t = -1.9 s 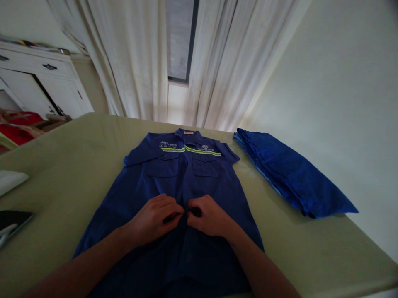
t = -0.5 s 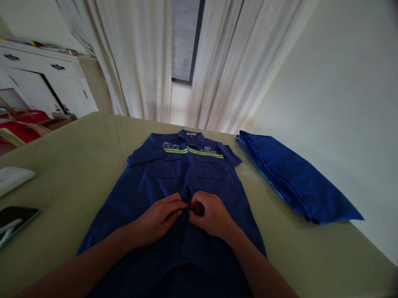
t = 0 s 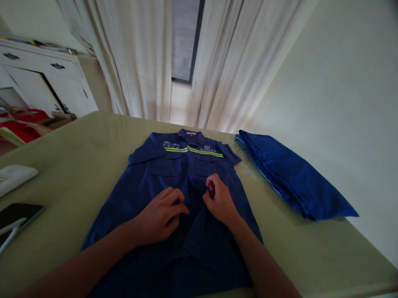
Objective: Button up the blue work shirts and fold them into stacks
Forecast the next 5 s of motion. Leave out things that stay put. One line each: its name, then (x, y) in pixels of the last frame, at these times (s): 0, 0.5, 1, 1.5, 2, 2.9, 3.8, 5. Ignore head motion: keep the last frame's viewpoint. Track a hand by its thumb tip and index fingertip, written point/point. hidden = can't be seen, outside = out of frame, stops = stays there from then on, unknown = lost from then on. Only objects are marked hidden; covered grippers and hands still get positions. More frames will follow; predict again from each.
left hand: (178, 216)/(190, 215) (190, 243)/(188, 235) (189, 246)/(195, 248) (183, 256)/(180, 258) (181, 247)/(178, 247) (185, 240)/(195, 242) (184, 239)/(186, 242) (183, 239)/(185, 240)
right hand: (208, 194)/(206, 188) (192, 253)/(195, 253) (200, 259)/(197, 259) (203, 257)/(197, 259) (201, 246)/(197, 248) (197, 248)/(195, 252) (198, 246)/(194, 248) (196, 242)/(197, 249)

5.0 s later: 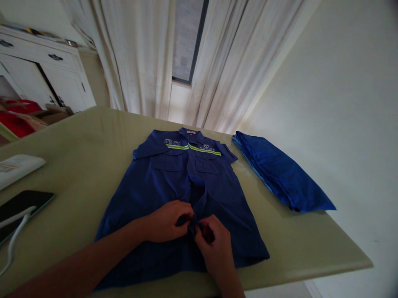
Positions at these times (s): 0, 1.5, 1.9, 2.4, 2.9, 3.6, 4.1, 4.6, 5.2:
blue work shirt with reflective stripes: (185, 194) (184, 191) (187, 199) (187, 218) (184, 209) (186, 197) stops
left hand: (186, 224)/(189, 225) (199, 234)/(194, 227) (203, 237)/(200, 245) (171, 262)/(183, 227) (180, 169)/(187, 167) (186, 169)/(191, 168) (189, 165)/(191, 166) stops
right hand: (198, 227)/(199, 233) (205, 228)/(203, 226) (259, 230)/(257, 225) outside/(202, 292) (187, 174)/(194, 169) (190, 171)/(194, 164) (196, 168)/(195, 164) stops

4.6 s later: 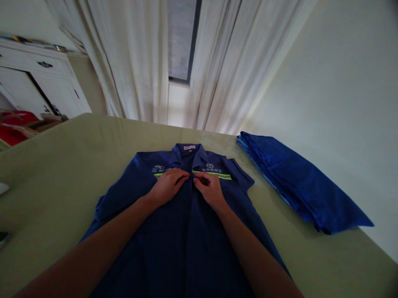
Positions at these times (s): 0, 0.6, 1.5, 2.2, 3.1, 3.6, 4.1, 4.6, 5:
left hand: (187, 178)/(191, 177) (187, 179)/(190, 178) (184, 179)/(189, 177) (190, 178)/(189, 176) (190, 177)/(189, 177) (189, 178)/(188, 173) (188, 177)/(186, 170) stops

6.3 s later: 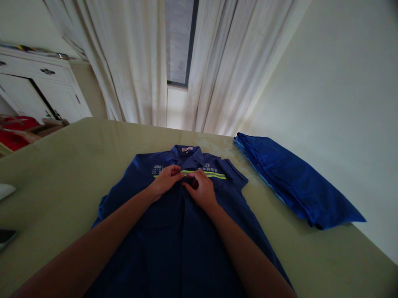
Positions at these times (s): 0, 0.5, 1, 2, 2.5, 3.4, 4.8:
blue work shirt with reflective stripes: (182, 223) (182, 224) (180, 225) (178, 229) (179, 229) (180, 230) (178, 228)
left hand: (187, 174)/(182, 171) (184, 173)/(184, 172) (181, 175)/(189, 173) (185, 207)/(186, 204) (182, 201)/(183, 203) (182, 202)/(186, 201) (179, 198)/(183, 198)
right hand: (186, 182)/(187, 178) (193, 176)/(192, 176) (188, 195)/(189, 189) (195, 199)/(192, 192) (189, 202)/(188, 193) (192, 199)/(190, 193) (186, 200)/(185, 201)

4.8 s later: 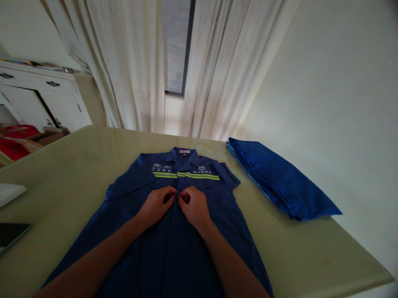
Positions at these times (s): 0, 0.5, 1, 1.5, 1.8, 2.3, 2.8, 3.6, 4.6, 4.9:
left hand: (174, 197)/(177, 197) (173, 197)/(177, 197) (174, 197)/(178, 197) (178, 195)/(179, 195) (178, 195)/(178, 195) (175, 196)/(179, 194) (174, 197)/(177, 198) (177, 197)/(176, 188) stops

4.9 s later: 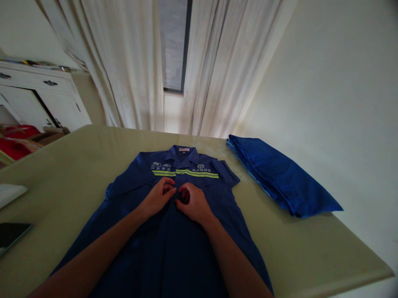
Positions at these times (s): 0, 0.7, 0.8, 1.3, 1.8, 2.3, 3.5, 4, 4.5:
blue work shirt with reflective stripes: (171, 221) (171, 221) (171, 221) (170, 221) (174, 215) (178, 213) stops
left hand: (177, 188)/(175, 184) (179, 192)/(175, 185) (179, 192)/(175, 184) (172, 191)/(174, 187) (166, 192)/(178, 186) (177, 204)/(183, 199) (182, 214)/(186, 214) (182, 210)/(184, 213) (186, 207)/(183, 207)
right hand: (177, 201)/(178, 193) (176, 199)/(179, 194) (176, 199)/(179, 194) (179, 196)/(180, 194) (174, 202)/(181, 193) (194, 192)/(191, 192) (188, 214)/(192, 209) (189, 207)/(188, 211) (186, 212)/(186, 210)

